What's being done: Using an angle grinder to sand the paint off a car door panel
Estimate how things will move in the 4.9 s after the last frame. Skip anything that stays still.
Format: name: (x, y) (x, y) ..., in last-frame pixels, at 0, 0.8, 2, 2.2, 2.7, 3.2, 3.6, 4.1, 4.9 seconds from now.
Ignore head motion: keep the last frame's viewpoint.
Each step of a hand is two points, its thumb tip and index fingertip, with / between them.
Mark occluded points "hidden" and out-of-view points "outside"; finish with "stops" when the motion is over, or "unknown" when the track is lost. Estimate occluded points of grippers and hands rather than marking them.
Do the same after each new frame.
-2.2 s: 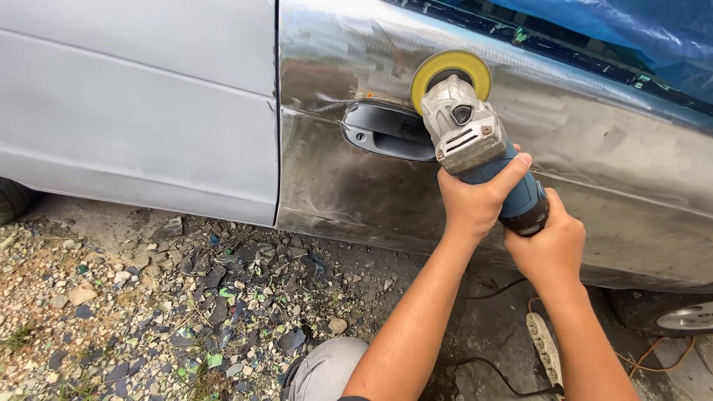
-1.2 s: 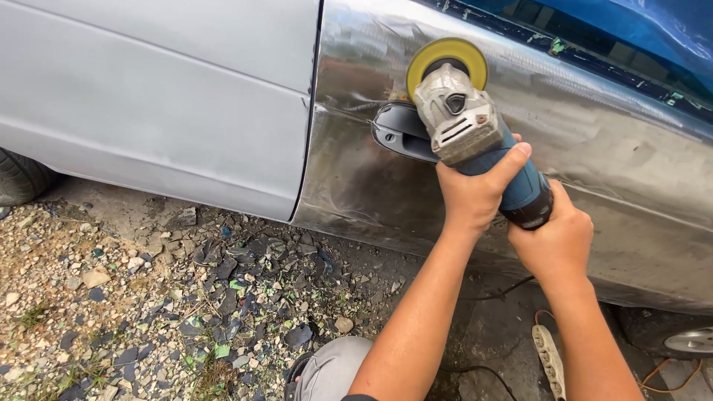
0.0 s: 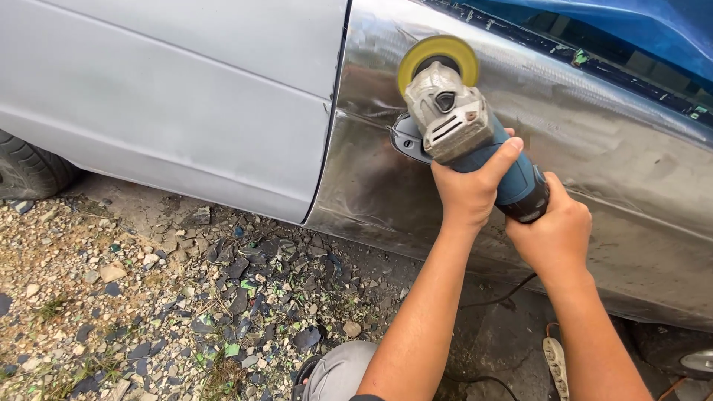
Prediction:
blue angle grinder with yellow disc: (466, 136) (469, 131) (515, 132) (464, 134) (516, 156) (512, 157) (532, 173) (564, 180) (531, 148)
left hand: (517, 140)/(499, 131) (519, 135)/(506, 128) (563, 143)/(545, 141) (521, 143)/(490, 122) (566, 173)/(540, 152) (568, 176)/(540, 163) (578, 193)/(546, 174) (613, 205)/(572, 183) (582, 172)/(541, 151)
right hand: (516, 212)/(525, 194) (517, 208)/(530, 194) (535, 218)/(547, 205) (512, 213)/(517, 195) (535, 234)/(543, 218) (531, 237)/(540, 223) (536, 248)/(546, 232) (547, 263)/(561, 253) (522, 240)/(535, 238)

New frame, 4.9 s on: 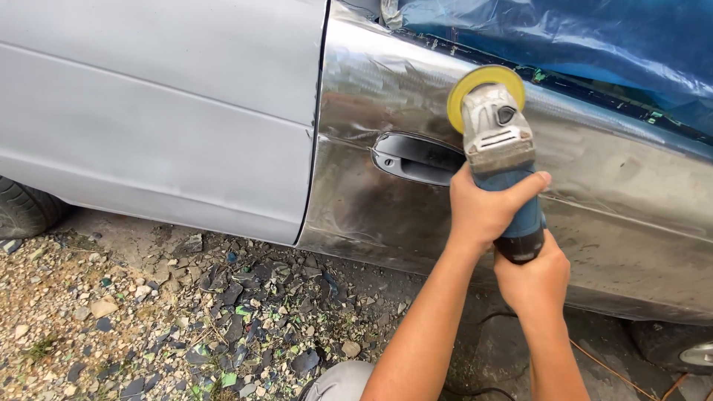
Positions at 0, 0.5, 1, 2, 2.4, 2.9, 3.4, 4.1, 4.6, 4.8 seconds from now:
blue angle grinder with yellow disc: (502, 159) (490, 151) (388, 121) (362, 157) (367, 85) (367, 164) (404, 47) (390, 88) (380, 132) (376, 94)
left hand: (547, 179)/(511, 162) (535, 171)/(501, 152) (441, 123)/(413, 120) (396, 140)/(387, 144) (413, 72)/(397, 77) (404, 159)/(374, 150) (439, 25)/(403, 55) (426, 70)/(384, 92) (413, 117)/(378, 140) (411, 73)/(372, 98)
right hand: (504, 246)/(515, 243) (499, 246)/(509, 239) (444, 214)/(452, 205) (443, 226)/(444, 195) (435, 175)/(441, 173) (442, 233)/(445, 228) (469, 156)/(487, 143) (460, 183)/(470, 170) (455, 219)/(468, 205) (448, 190)/(461, 177)

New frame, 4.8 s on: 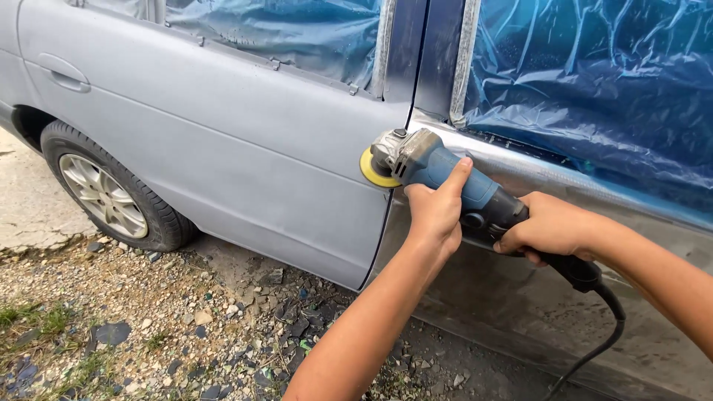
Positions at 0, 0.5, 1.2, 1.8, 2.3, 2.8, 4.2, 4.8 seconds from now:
blue angle grinder with yellow disc: (439, 169) (440, 203) (425, 229) (432, 259) (423, 301) (491, 335) (593, 286) (584, 291)
left hand: (466, 158)/(436, 172) (467, 197)/(442, 207) (453, 230)/(428, 223) (471, 255)/(444, 253) (456, 300)/(443, 292) (539, 353)/(519, 334) (638, 327)/(597, 284) (628, 332)/(588, 286)
right hand: (497, 250)/(510, 241) (505, 283)/(518, 271) (490, 298)/(492, 289) (503, 317)/(496, 311) (469, 359)/(470, 344) outside/(521, 378) (579, 368)/(593, 349) (570, 367)/(584, 352)

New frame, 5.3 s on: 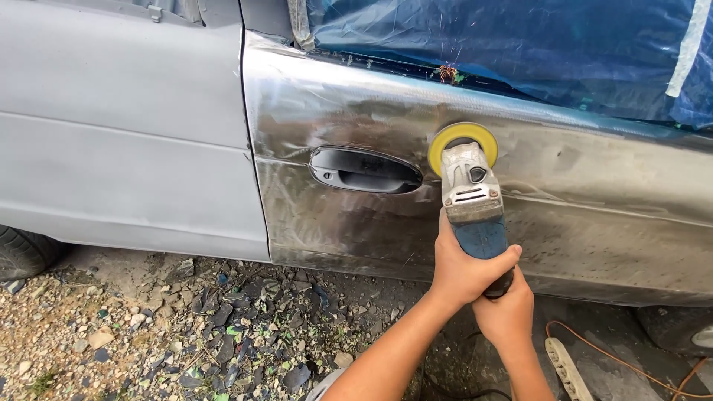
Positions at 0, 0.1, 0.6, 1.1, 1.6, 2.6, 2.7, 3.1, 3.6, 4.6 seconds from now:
blue angle grinder with yellow disc: (475, 211) (481, 209) (465, 204) (456, 198) (459, 188) (483, 210) (473, 210) (458, 208) (470, 208) (471, 215)
left hand: (514, 246)/(476, 205) (517, 248)/(479, 207) (511, 241)/(469, 200) (502, 232)/(459, 194) (497, 225)/(450, 181) (520, 242)/(481, 201) (512, 242)/(473, 202) (497, 239)/(461, 203) (500, 243)/(463, 212) (500, 248)/(471, 217)
right hand: (474, 286)/(483, 270) (474, 287)/(485, 275) (475, 281)/(484, 259) (469, 275)/(476, 255) (458, 263)/(469, 251) (470, 273)/(492, 259) (465, 270)/(487, 256) (461, 267)/(481, 256) (469, 263)/(487, 252) (481, 274)/(498, 260)

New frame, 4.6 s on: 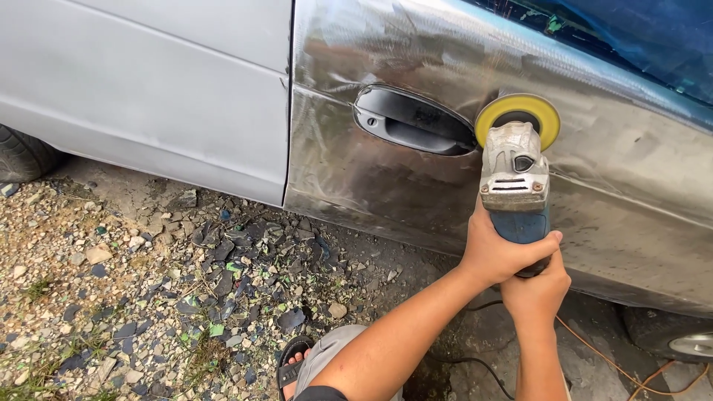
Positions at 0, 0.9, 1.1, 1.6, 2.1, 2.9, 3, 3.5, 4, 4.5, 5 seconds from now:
blue angle grinder with yellow disc: (516, 194) (508, 227) (492, 252) (566, 283) (547, 234) (507, 203) (490, 194) (565, 243) (567, 249) (657, 284) (539, 275)
left hand: (553, 234)/(519, 196) (543, 263)/(528, 251) (534, 281)/(508, 256) (617, 331)/(573, 291) (591, 272)/(554, 234) (546, 246)/(514, 211) (533, 236)/(497, 200) (609, 289)/(570, 238) (612, 293)/(584, 254) (699, 331)/(669, 289) (568, 316)/(553, 271)
right hand: (507, 256)/(528, 244) (513, 280)/(528, 269) (491, 310)/(507, 289) (525, 340)/(527, 332) (535, 305)/(547, 289) (485, 275)/(495, 264) (479, 273)/(491, 259) (525, 304)/(530, 291) (518, 299)/(530, 283) (581, 321)/(591, 323) (494, 311)/(494, 298)

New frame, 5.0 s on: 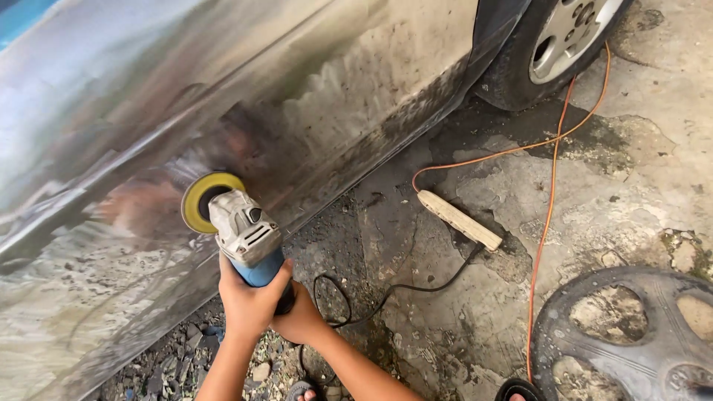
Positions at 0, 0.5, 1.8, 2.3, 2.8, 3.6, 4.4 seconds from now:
blue angle grinder with yellow disc: (252, 245) (269, 265) (305, 263) (297, 259) (313, 262) (302, 260) (313, 249)
left hand: (287, 263)/(244, 237) (302, 289)/(265, 254) (270, 336)/(269, 317) (263, 324)/(254, 306) (278, 321)/(264, 304) (268, 321)/(255, 303) (278, 308)/(267, 291)
right hand: (260, 310)/(256, 295) (273, 333)/(256, 289) (296, 252)/(306, 248) (284, 248)/(296, 242) (303, 248)/(316, 249) (289, 244)/(307, 245) (302, 233)/(317, 237)

